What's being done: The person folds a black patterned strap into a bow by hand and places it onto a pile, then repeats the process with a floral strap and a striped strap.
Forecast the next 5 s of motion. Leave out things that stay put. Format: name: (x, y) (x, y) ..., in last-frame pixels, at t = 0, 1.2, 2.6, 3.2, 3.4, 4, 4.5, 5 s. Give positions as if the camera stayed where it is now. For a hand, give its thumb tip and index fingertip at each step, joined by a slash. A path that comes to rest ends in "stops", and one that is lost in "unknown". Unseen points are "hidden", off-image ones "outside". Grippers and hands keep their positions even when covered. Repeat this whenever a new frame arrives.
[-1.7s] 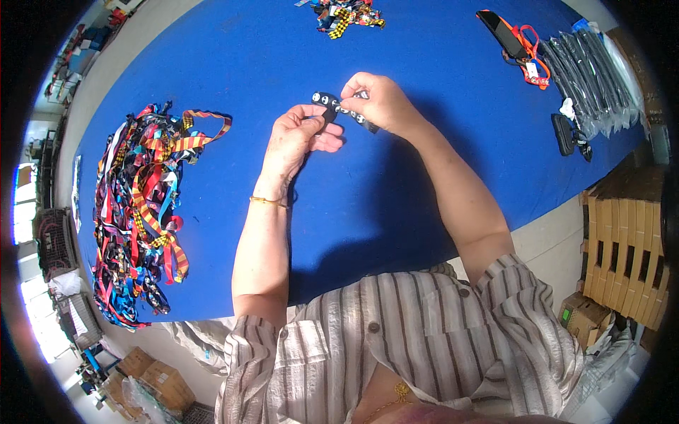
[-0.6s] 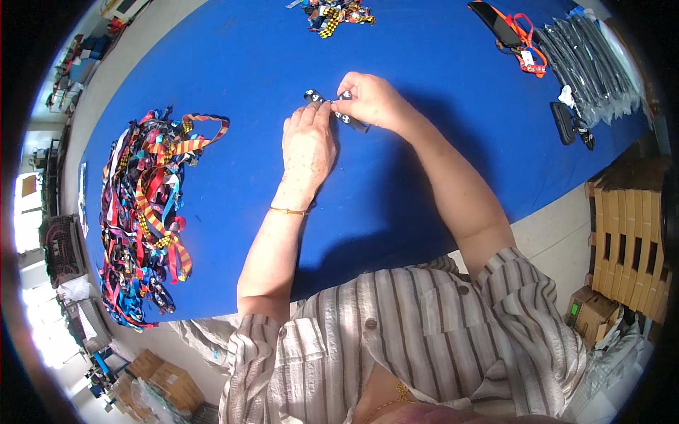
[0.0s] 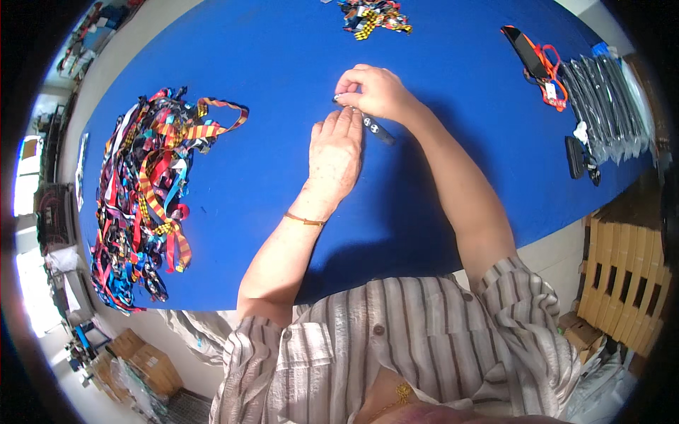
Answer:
black strap with white pattern: (364, 119) (363, 114) (366, 111) (366, 113) (366, 114) (356, 110) (346, 108) (348, 109)
left hand: (350, 136)/(356, 110) (352, 133)/(356, 105) (357, 130)/(357, 103) (355, 134)/(357, 107) (354, 134)/(358, 108) (324, 125)/(315, 121) (325, 125)/(315, 125) (334, 137)/(326, 138)
right hand: (342, 98)/(343, 90) (379, 102)/(379, 95) (367, 98)/(385, 103) (362, 99)/(381, 92) (361, 102)/(379, 91) (359, 103)/(376, 85) (352, 107)/(377, 80) (352, 107)/(378, 83)

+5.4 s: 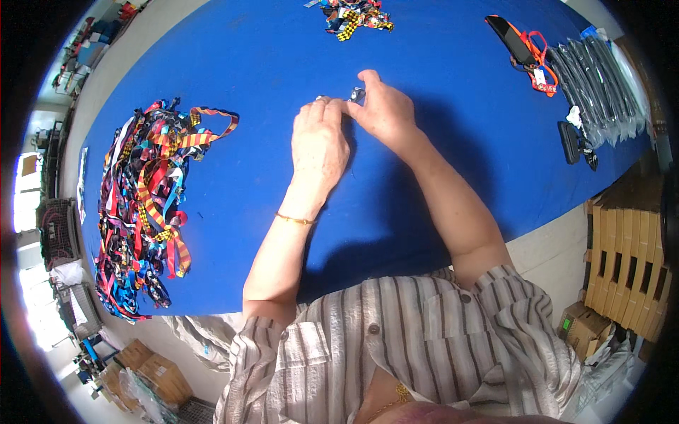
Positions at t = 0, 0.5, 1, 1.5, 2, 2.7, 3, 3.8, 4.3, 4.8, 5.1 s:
black strap with white pattern: (350, 100) (356, 111) (357, 108) (360, 113) (361, 110) (352, 107) (354, 108) (361, 93) (377, 49) (375, 28) (372, 26)
left hand: (330, 120)/(338, 101) (340, 131)/(345, 106) (346, 133)/(349, 105) (349, 134)/(350, 106) (351, 132)/(351, 105) (350, 131)/(351, 105) (350, 130)/(350, 105) (348, 127)/(347, 106) (352, 128)/(350, 107) (356, 131)/(355, 112) (358, 132)/(355, 112)
right hand: (344, 106)/(365, 83) (357, 96)/(367, 89) (361, 83)/(364, 78) (336, 93)/(339, 90) (339, 83)/(342, 81) (364, 105)/(365, 99) (362, 103)/(366, 97) (375, 97)/(373, 87) (387, 48)/(383, 43) (380, 21)/(376, 20) (378, 19)/(374, 17)

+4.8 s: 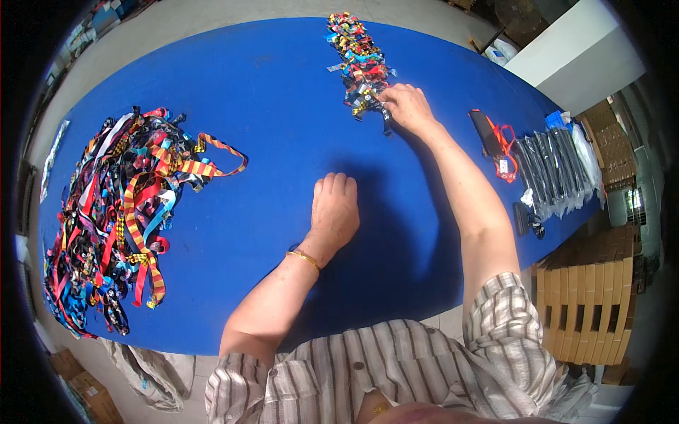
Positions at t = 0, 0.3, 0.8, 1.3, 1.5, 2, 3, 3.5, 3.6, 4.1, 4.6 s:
right hand: (387, 102)/(383, 100) (385, 100)/(382, 97) (385, 104)/(388, 102) (367, 122)/(373, 113) (366, 122)/(373, 111) (366, 124)/(375, 112) (363, 124)/(374, 110) (367, 121)/(373, 118) (366, 124)/(372, 124) (368, 121)/(373, 122) (368, 131)/(372, 119)

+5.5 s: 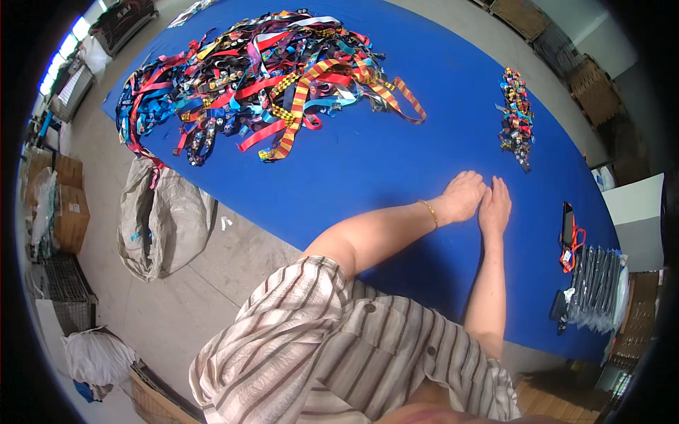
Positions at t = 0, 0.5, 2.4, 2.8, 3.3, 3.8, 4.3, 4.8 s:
light blue floral strap: hidden hidden (391, 171) (427, 187) (439, 190) (479, 185) (488, 181) (480, 177)
left hand: (474, 198)/(477, 191) (474, 198)/(478, 192) (439, 181)/(436, 178) (476, 195)/(475, 190) (473, 195)/(470, 194) (463, 179)/(460, 182) (447, 153)/(446, 153) (423, 134)/(421, 132)
right hand: (487, 189)/(495, 177) (487, 192)/(493, 181) (473, 198)/(476, 179) (475, 203)/(480, 192) (486, 195)/(489, 193) (518, 198)/(517, 200) (529, 207)/(527, 208) (523, 209)/(528, 207)

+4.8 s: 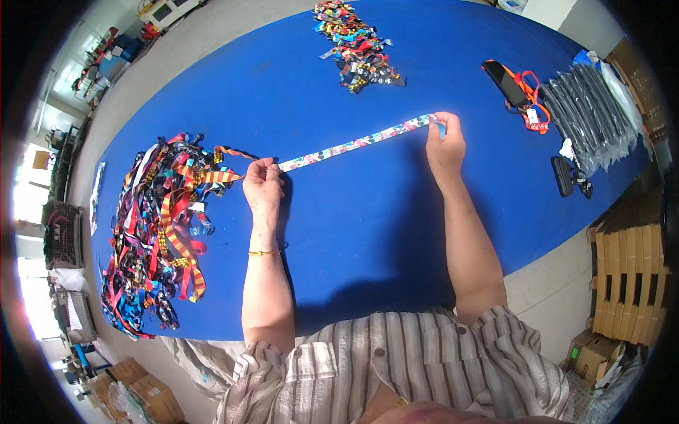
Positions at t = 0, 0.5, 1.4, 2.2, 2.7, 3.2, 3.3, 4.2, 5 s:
light blue floral strap: (358, 143) (356, 144) (358, 150) (352, 151) (357, 150) (354, 150) (353, 149) (341, 153) (347, 152)
left hand: (276, 163)/(275, 161) (263, 167)/(260, 160) (285, 167)/(279, 155) (273, 169)/(267, 162) (314, 167)/(308, 159) (286, 166)/(281, 166) (280, 167)/(273, 166) (336, 176)/(329, 165) (337, 172)/(334, 160)
right hand: (434, 122)/(438, 115) (442, 129)/(433, 116) (410, 131)/(407, 123) (432, 131)/(426, 123) (382, 150)/(383, 150) (428, 128)/(430, 130) (435, 126)/(437, 128) (410, 127)/(406, 125) (623, 311)/(640, 328)

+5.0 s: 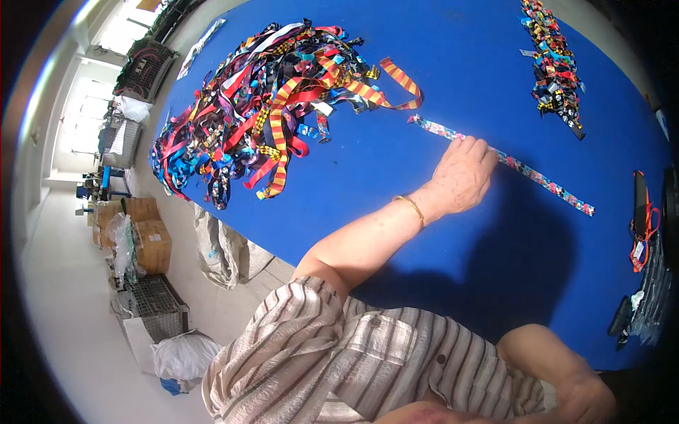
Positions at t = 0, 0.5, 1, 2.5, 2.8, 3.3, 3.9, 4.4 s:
light blue floral strap: (506, 159) (506, 159) (503, 161) (516, 182) (515, 179) (515, 189) (504, 189) (503, 189)
left hand: (487, 172)/(491, 159) (485, 171)/(488, 159) (463, 148)/(465, 136) (485, 161)/(489, 149) (503, 148)/(503, 142) (512, 144)/(513, 145) (516, 153)/(515, 152) (516, 152)/(516, 159)

